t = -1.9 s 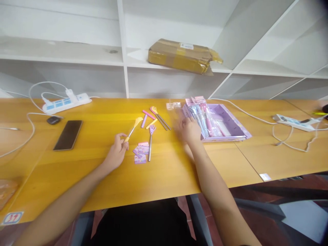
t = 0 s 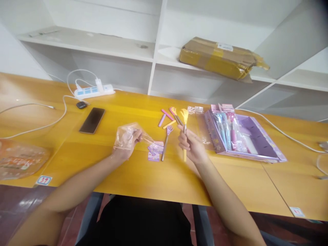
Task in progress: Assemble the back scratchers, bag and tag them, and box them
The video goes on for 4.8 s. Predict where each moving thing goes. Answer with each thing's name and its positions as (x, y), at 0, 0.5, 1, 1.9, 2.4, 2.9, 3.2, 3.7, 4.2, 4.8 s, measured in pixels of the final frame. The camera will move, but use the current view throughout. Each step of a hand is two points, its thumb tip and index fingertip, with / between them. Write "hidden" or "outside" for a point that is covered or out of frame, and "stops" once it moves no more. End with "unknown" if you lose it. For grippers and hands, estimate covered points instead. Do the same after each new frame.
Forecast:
yellow back scratcher: (185, 133) (164, 145) (164, 145) (157, 143) (148, 138) (147, 136) (145, 137) (143, 136) (139, 133) (144, 138)
clear plastic bag: (128, 137) (121, 134) (120, 128) (125, 125) (130, 127) (130, 127) (135, 130) (139, 133) (136, 131) (141, 134)
left hand: (142, 130)/(139, 136) (137, 126)/(135, 130) (138, 127)/(136, 131) (143, 133)/(142, 133) (147, 136)/(147, 137) (142, 129)/(141, 132) (147, 135)/(147, 137) (153, 146)/(154, 145) (152, 144)/(151, 142) (156, 152)/(157, 148)
right hand: (186, 130)/(178, 128) (164, 149)/(161, 146) (165, 149)/(160, 145) (163, 149)/(160, 139) (164, 149)/(162, 142) (167, 151)/(163, 144) (165, 155)/(167, 149) (160, 158)/(161, 149) (168, 147)/(161, 143) (163, 159)/(160, 159)

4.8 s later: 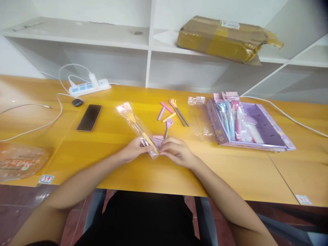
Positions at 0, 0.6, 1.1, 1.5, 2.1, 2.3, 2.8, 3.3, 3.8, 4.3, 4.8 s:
yellow back scratcher: (142, 133) (142, 131) (143, 131) (144, 132) (155, 150) (161, 161) (154, 177) (154, 179) (153, 178) (155, 181) (157, 180)
clear plastic bag: (138, 130) (138, 126) (139, 127) (140, 127) (156, 145) (161, 158) (155, 177) (155, 179) (154, 177) (155, 179) (157, 180)
purple paper tag: hidden hidden hidden hidden hidden hidden hidden (161, 143) (168, 133) (160, 137) (162, 134)
pink paper tag: (158, 138) (158, 138) (158, 138) (158, 138) (158, 138) (158, 138) (158, 138) (160, 139) (160, 128) stops
left hand: (155, 147)/(156, 143) (159, 156)/(160, 148) (160, 157)/(160, 150) (159, 158)/(159, 151) (154, 180)/(159, 173) (152, 192)/(159, 188) (151, 139)/(151, 138) (153, 141)/(152, 140) (147, 135)/(143, 132) (152, 141)/(156, 140) (156, 149)/(163, 144)
right hand: (162, 154)/(159, 154) (159, 150)/(159, 151) (159, 153)/(162, 157) (159, 150)/(162, 157) (165, 143)/(160, 148) (164, 142)/(155, 141) (155, 156)/(158, 163) (160, 146)/(161, 141) (168, 136)/(173, 132) (167, 142)/(160, 140) (167, 137)/(169, 136)

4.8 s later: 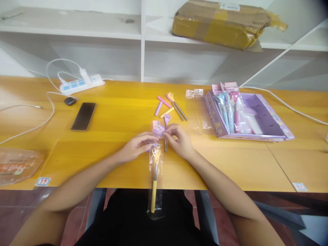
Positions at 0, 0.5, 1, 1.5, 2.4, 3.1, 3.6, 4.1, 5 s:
purple paper tag: (159, 131) (160, 130) (158, 134) (156, 138) (155, 139) (154, 141) (155, 141) (154, 143) (152, 144)
left hand: (153, 146)/(160, 141) (153, 147)/(159, 140) (152, 147)/(159, 137) (152, 148)/(157, 131) (151, 147)/(156, 129) (152, 148)/(157, 130) (152, 146)/(156, 133) (154, 146)/(154, 140) (154, 146)/(154, 141)
right hand: (164, 133)/(166, 132) (165, 133)/(164, 128) (164, 135)/(160, 131) (164, 137)/(158, 134) (165, 139)/(156, 134) (163, 142)/(154, 137) (161, 138)/(158, 133) (161, 144)/(156, 142) (157, 147)/(153, 144)

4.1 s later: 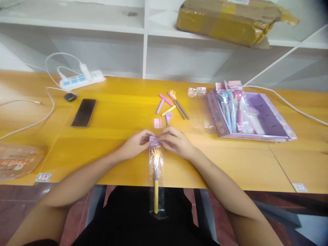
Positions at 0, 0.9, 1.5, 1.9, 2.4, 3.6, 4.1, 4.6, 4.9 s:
yellow back scratcher: (156, 178) (161, 180) (161, 180) (160, 180) (160, 180) (173, 133) (209, 115) (239, 100) (240, 109)
clear plastic bag: (157, 176) (160, 178) (160, 179) (160, 179) (160, 178) (170, 125) (240, 99) (239, 98) (240, 106)
purple paper tag: (155, 141) (153, 142) (154, 141) (154, 140) (154, 141) (161, 93) (244, 79) (237, 82) (239, 81)
left hand: (155, 144)/(156, 138) (156, 144)/(155, 139) (156, 145)/(154, 140) (155, 144)/(154, 140) (154, 145)/(154, 139) (142, 127)/(144, 125) (145, 131)/(147, 131) (145, 133)/(146, 134) (144, 133)/(144, 135)
right hand: (162, 142)/(157, 140) (159, 145)/(155, 142) (156, 144)/(155, 140) (157, 144)/(153, 135) (160, 145)/(154, 129) (171, 135)/(171, 134) (243, 106)/(239, 105) (243, 105)/(238, 101) (189, 117)/(183, 110)

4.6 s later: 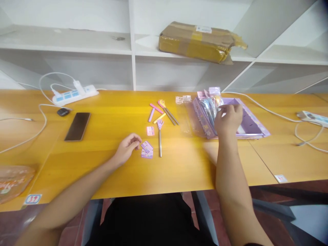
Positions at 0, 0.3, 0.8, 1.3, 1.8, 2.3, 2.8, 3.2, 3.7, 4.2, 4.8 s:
yellow back scratcher: (218, 106) (220, 114) stops
clear plastic bag: (218, 105) (220, 111) stops
metal rod with purple claw: (160, 139) (160, 139) (169, 140) (175, 135) (168, 123) (162, 127) (161, 128) (158, 129) (155, 132) (159, 125) (155, 129)
purple handle grip: (151, 115) (151, 115) (151, 115) (141, 125) (135, 132) (136, 134) (135, 134) (135, 135) (135, 139) (133, 135) (129, 137)
left hand: (139, 142)/(140, 142) (138, 142)/(138, 144) (149, 120)/(147, 118) (139, 126)/(137, 130) (132, 134)/(135, 134) (133, 136)/(139, 131) (132, 137)/(138, 131) (133, 139)/(139, 133) (134, 141)/(140, 136) (132, 138)/(136, 133) (130, 139)/(134, 136)
right hand: (222, 111)/(218, 107) (179, 123)/(172, 118) (165, 133)/(163, 132) (169, 128)/(167, 127) (169, 124)/(166, 123) (167, 126)/(164, 124) (172, 128)/(164, 124) (172, 129)/(164, 125) (166, 133)/(159, 130) (171, 123)/(173, 126) (166, 128)/(169, 129)

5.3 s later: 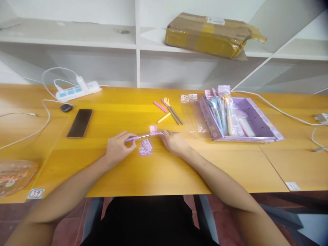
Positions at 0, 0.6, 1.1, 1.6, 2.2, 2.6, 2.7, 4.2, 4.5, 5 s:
metal rod with purple claw: (152, 135) (150, 138) (154, 144) (157, 168) (167, 163) (170, 168) (170, 169) (156, 162) (163, 155) (167, 163)
purple handle grip: (132, 139) (133, 141) (141, 141) (147, 168) (90, 161) (93, 169) (92, 172) (142, 161) (126, 154) (87, 165)
left hand: (133, 140)/(137, 137) (135, 141)/(139, 139) (137, 144)/(142, 141) (147, 171)/(144, 170) (91, 165)/(91, 161) (91, 171)/(93, 168) (89, 173)/(93, 170) (143, 163)/(143, 159) (124, 155)/(126, 152) (86, 168)/(88, 165)
right hand: (162, 136)/(164, 137) (159, 138)/(161, 140) (157, 141)/(160, 146) (161, 169)/(163, 168) (235, 168)/(226, 163) (234, 169)/(232, 165) (234, 168)/(231, 166) (170, 166)/(162, 161) (197, 163)/(188, 151) (233, 168)/(226, 161)

